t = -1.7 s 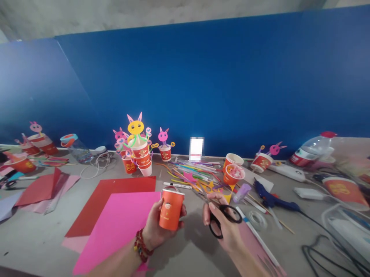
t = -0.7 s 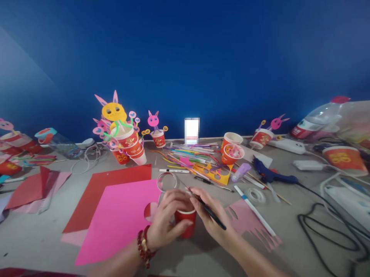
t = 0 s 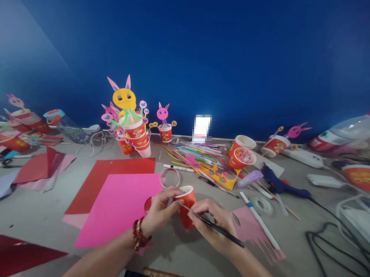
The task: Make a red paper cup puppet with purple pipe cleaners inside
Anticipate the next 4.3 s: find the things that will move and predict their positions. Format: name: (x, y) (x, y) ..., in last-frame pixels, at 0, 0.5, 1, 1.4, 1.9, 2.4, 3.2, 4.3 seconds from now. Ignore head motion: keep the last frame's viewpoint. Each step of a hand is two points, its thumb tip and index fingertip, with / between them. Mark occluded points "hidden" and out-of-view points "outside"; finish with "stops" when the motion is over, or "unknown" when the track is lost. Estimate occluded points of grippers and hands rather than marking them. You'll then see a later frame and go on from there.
red paper cup: (186, 206) (185, 206) (185, 205) (184, 198) (176, 189) (183, 182) (193, 172) (193, 183)
black-handled scissors: (209, 223) (215, 219) (215, 219) (216, 219) (214, 215) (221, 205) (229, 198) (228, 207)
left hand: (182, 201)/(185, 196) (181, 198)/(184, 196) (180, 199)/(183, 196) (181, 201)/(186, 199) (178, 199)/(186, 197) (187, 189)/(195, 190) (197, 179)/(203, 181) (197, 180)/(200, 183)
right hand: (193, 214)/(195, 217) (200, 206)/(194, 209) (199, 207)/(194, 210) (199, 206)/(194, 215) (199, 200)/(195, 208) (209, 193)/(205, 200) (216, 185)/(212, 191) (212, 193)/(206, 194)

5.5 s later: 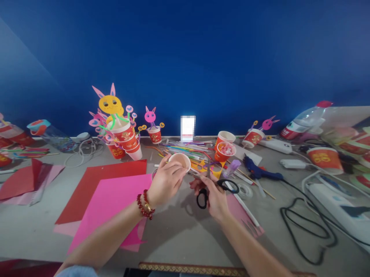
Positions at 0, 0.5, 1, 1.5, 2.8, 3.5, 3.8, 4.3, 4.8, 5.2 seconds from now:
red paper cup: (180, 166) (182, 167) (180, 165) (192, 164) (191, 161) (188, 161) (179, 168) (179, 174) (178, 175) (181, 181)
black-handled scissors: (212, 184) (211, 188) (210, 188) (212, 191) (216, 190) (218, 184) (213, 191) (217, 197) (219, 195) (211, 187)
left hand: (183, 174)/(190, 173) (184, 172)/(185, 173) (184, 173)/(187, 175) (186, 176)/(188, 174) (189, 175)/(188, 175) (189, 175)/(186, 169) (185, 183)/(175, 151) (184, 177)/(170, 162) (185, 182)/(170, 164) (192, 192)/(175, 173)
right hand: (201, 175)/(197, 181) (200, 178)/(196, 182) (200, 178)/(195, 181) (199, 180)/(193, 184) (200, 178)/(197, 184) (201, 176)/(197, 177) (194, 186)/(189, 189) (199, 185)/(193, 187) (199, 186)/(198, 193) (199, 178)/(196, 189)

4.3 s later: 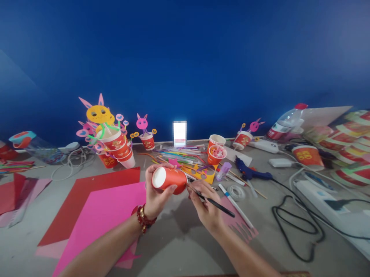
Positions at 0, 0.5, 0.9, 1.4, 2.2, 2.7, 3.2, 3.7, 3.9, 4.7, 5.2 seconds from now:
red paper cup: (171, 180) (168, 181) (171, 188) (170, 182) (171, 182) (173, 183) (177, 188) (179, 187) stops
black-handled scissors: (209, 201) (210, 199) (203, 192) (207, 203) (204, 213) (211, 192) (214, 199) (212, 189) (212, 188) (213, 203) (213, 203)
left hand: (175, 183)/(161, 168) (176, 189)/(160, 171) (183, 198)/(165, 180) (178, 186)/(163, 169) (176, 180)/(170, 165) (173, 202)/(168, 177) (181, 199)/(184, 165) (186, 202)/(184, 172) (186, 201)/(184, 174) (186, 202)/(187, 172) (185, 201)/(187, 173)
right hand: (190, 190)/(185, 192) (191, 192)/(190, 199) (190, 183)/(188, 195) (190, 192)/(191, 201) (186, 199)/(183, 206) (194, 184)/(193, 192) (195, 187)/(193, 192) (196, 182)/(196, 191) (196, 181)/(196, 190) (196, 188)/(194, 196) (197, 188)/(194, 195)

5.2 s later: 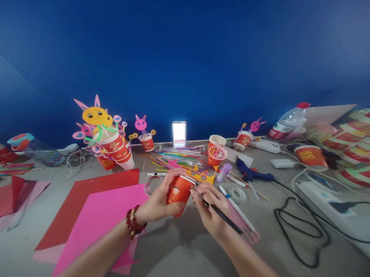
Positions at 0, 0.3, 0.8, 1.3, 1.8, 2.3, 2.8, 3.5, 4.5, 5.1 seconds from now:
red paper cup: (180, 193) (181, 193) (182, 192) (182, 192) (180, 192) (178, 192) (180, 185) (182, 193) (176, 189) (176, 190)
black-handled scissors: (213, 207) (216, 199) (213, 193) (213, 192) (223, 198) (229, 203) (214, 200) (219, 194) (218, 208) (212, 209)
left hand: (184, 205)/(186, 175) (185, 205)/(187, 177) (185, 205)/(186, 179) (186, 204)/(189, 184) (184, 200)/(177, 171) (176, 197)/(176, 168) (182, 192)/(178, 168) (171, 184)/(181, 175) (178, 187)/(178, 177) (179, 188)/(177, 176)
right hand: (196, 191)/(194, 199) (196, 189)/(196, 198) (196, 185)/(198, 196) (196, 185)/(194, 192) (203, 187)/(202, 196) (207, 188)/(206, 197) (198, 189)/(192, 192) (203, 185)/(197, 187) (197, 195)/(191, 198) (193, 196)/(185, 189)

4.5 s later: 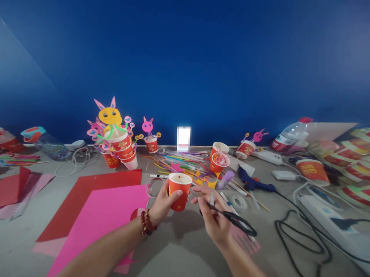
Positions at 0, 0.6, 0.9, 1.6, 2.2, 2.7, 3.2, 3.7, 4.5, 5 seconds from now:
red paper cup: (179, 192) (179, 192) (179, 192) (179, 191) (178, 193) (179, 189) (175, 181) (177, 188) (176, 190) (175, 178)
black-handled scissors: (220, 212) (214, 212) (215, 212) (214, 205) (209, 203) (208, 206) (209, 201) (211, 212) (210, 214) (207, 197)
left hand: (182, 189)/(181, 180) (182, 190)/(180, 179) (183, 191)/(180, 179) (184, 191)/(179, 174) (180, 189)/(180, 186) (180, 186)/(182, 184) (179, 188)/(181, 189) (180, 186)/(181, 187) (179, 185)/(180, 186) (178, 186)/(185, 186)
right hand: (201, 198)/(195, 201) (196, 199)/(189, 192) (197, 199)/(189, 192) (197, 196)/(190, 182) (194, 195)/(186, 187) (192, 195)/(186, 194) (194, 193)/(187, 190) (193, 198)/(187, 199) (191, 199)/(185, 201) (196, 189)/(189, 188)

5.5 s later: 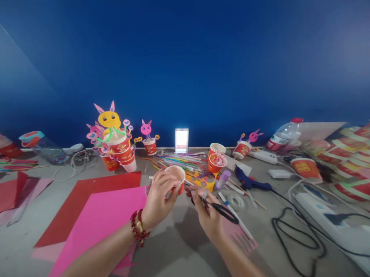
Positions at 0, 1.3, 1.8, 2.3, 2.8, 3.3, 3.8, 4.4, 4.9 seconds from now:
red paper cup: (176, 179) (182, 179) (184, 178) (187, 178) (185, 174) (185, 175) (182, 175) (176, 180) (178, 184)
black-handled scissors: (210, 205) (210, 206) (208, 208) (206, 209) (205, 211) (205, 210) (206, 204) (203, 211) (205, 198)
left hand: (177, 186)/(182, 186) (178, 190)/(180, 192) (179, 192)/(183, 194) (182, 191)/(183, 193) (183, 188)/(182, 191) (182, 188)/(182, 189) (185, 192)/(186, 194) (176, 185)/(170, 167) (180, 194)/(170, 177)
right hand: (193, 192)/(189, 195) (192, 195)/(186, 201) (194, 192)/(184, 201) (190, 193)/(184, 202) (190, 194)/(187, 205) (189, 194)/(187, 206) (193, 189)/(186, 202) (187, 197)/(183, 208) (194, 186)/(187, 200)

